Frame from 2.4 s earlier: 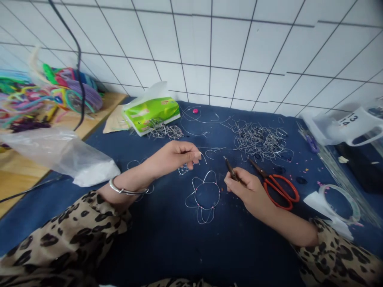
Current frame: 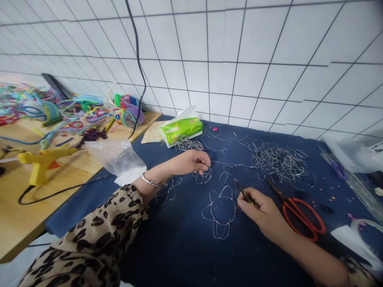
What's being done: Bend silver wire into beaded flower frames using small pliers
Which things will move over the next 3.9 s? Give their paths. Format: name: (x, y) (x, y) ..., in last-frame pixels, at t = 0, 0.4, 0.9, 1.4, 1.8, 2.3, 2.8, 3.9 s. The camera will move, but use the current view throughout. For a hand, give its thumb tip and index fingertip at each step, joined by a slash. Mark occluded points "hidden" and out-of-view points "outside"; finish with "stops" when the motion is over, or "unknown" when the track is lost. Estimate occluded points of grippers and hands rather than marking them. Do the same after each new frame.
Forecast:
small yellow-handled pliers: (245, 195) (245, 196) (245, 196) (245, 196) (244, 197) (246, 195) (258, 189) (266, 185)
short bent silver wire piece: hidden hidden hidden (200, 183) (196, 162) (203, 163) (250, 184) (251, 184)
left hand: (207, 169)/(209, 168) (207, 167)/(211, 168) (197, 180)/(199, 178) (197, 186)/(197, 187) (192, 163)/(191, 165) (203, 158)/(204, 159) (246, 183)/(248, 183) (246, 183)/(246, 181)
right hand: (240, 201)/(240, 204) (240, 201)/(240, 205) (239, 202)/(240, 205) (239, 202)/(240, 206) (239, 202)/(239, 205) (241, 201)/(240, 205) (257, 191)/(252, 197) (260, 188)/(258, 193)

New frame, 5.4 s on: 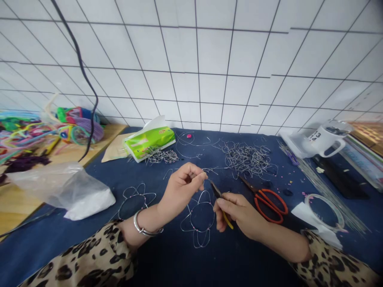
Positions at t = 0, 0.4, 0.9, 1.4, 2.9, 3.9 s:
left hand: (205, 175)/(203, 177) (205, 177)/(203, 179) (205, 180)/(204, 182) (205, 180)/(205, 182) (208, 179)/(206, 186) (208, 185)/(212, 185)

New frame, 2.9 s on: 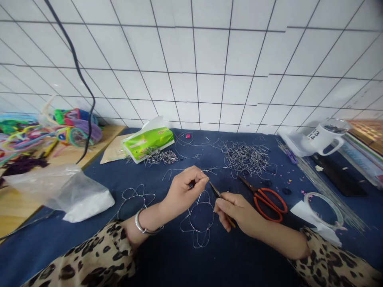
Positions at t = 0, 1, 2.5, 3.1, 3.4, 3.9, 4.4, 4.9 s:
left hand: (206, 179)/(205, 186) (207, 185)/(211, 185) (208, 187)/(209, 187) (207, 188)/(210, 187) (207, 186)/(208, 186) (204, 185)/(206, 186) (208, 182)/(212, 182) (208, 185)/(206, 192)

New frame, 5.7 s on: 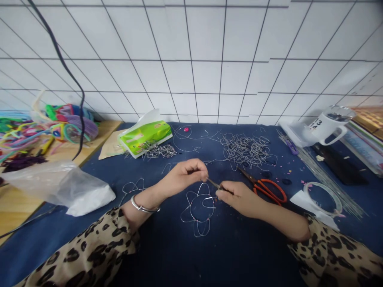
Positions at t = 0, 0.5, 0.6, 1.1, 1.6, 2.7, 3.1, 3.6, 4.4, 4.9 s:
small yellow-handled pliers: (220, 187) (225, 175) (225, 175) (224, 177) (224, 177) (223, 182) (227, 178) (230, 176) (226, 181) (220, 188)
short bent silver wire piece: (208, 179) (212, 199) (213, 200) (215, 206) (219, 208) (215, 192) (216, 185) (218, 186) (215, 183) (206, 169)
left hand: (206, 172)/(207, 175) (206, 204)/(206, 200) (207, 204)/(207, 202) (206, 204)/(206, 206) (216, 207)/(216, 207) (215, 186)/(216, 189) (209, 183)/(215, 183) (208, 185)/(216, 185) (213, 180)/(211, 184) (201, 169)/(200, 172)
right hand: (217, 192)/(224, 199) (223, 178)/(223, 188) (223, 179)/(224, 187) (222, 181)/(224, 189) (221, 182)/(224, 189) (220, 190)/(221, 193) (224, 183)/(224, 188) (223, 182)/(224, 184) (221, 187)/(222, 189) (218, 191)/(216, 202)

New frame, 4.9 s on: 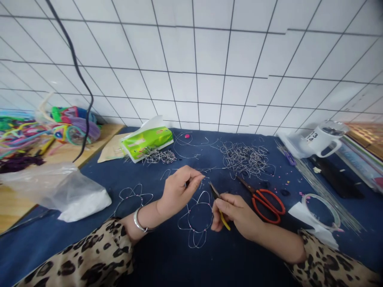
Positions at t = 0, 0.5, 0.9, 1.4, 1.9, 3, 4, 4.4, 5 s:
left hand: (201, 177)/(200, 180) (203, 183)/(204, 183) (203, 185)/(204, 184) stops

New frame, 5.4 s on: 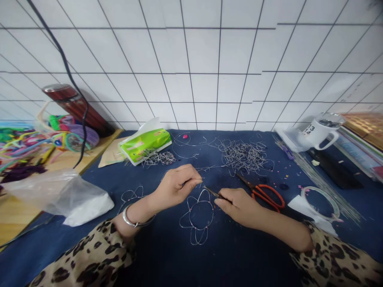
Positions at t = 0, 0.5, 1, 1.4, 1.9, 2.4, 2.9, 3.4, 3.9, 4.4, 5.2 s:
small yellow-handled pliers: (220, 196) (220, 191) (221, 186) stops
short bent silver wire piece: (202, 183) (196, 170) (201, 179) stops
left hand: (199, 179)/(200, 182) (192, 169)/(189, 175) (199, 177)/(195, 182) (203, 177)/(198, 183) (202, 176)/(197, 184) (199, 174)/(197, 182) (199, 175)/(197, 183) stops
right hand: (217, 201)/(225, 208) (219, 197)/(224, 198) (222, 192)/(224, 184) stops

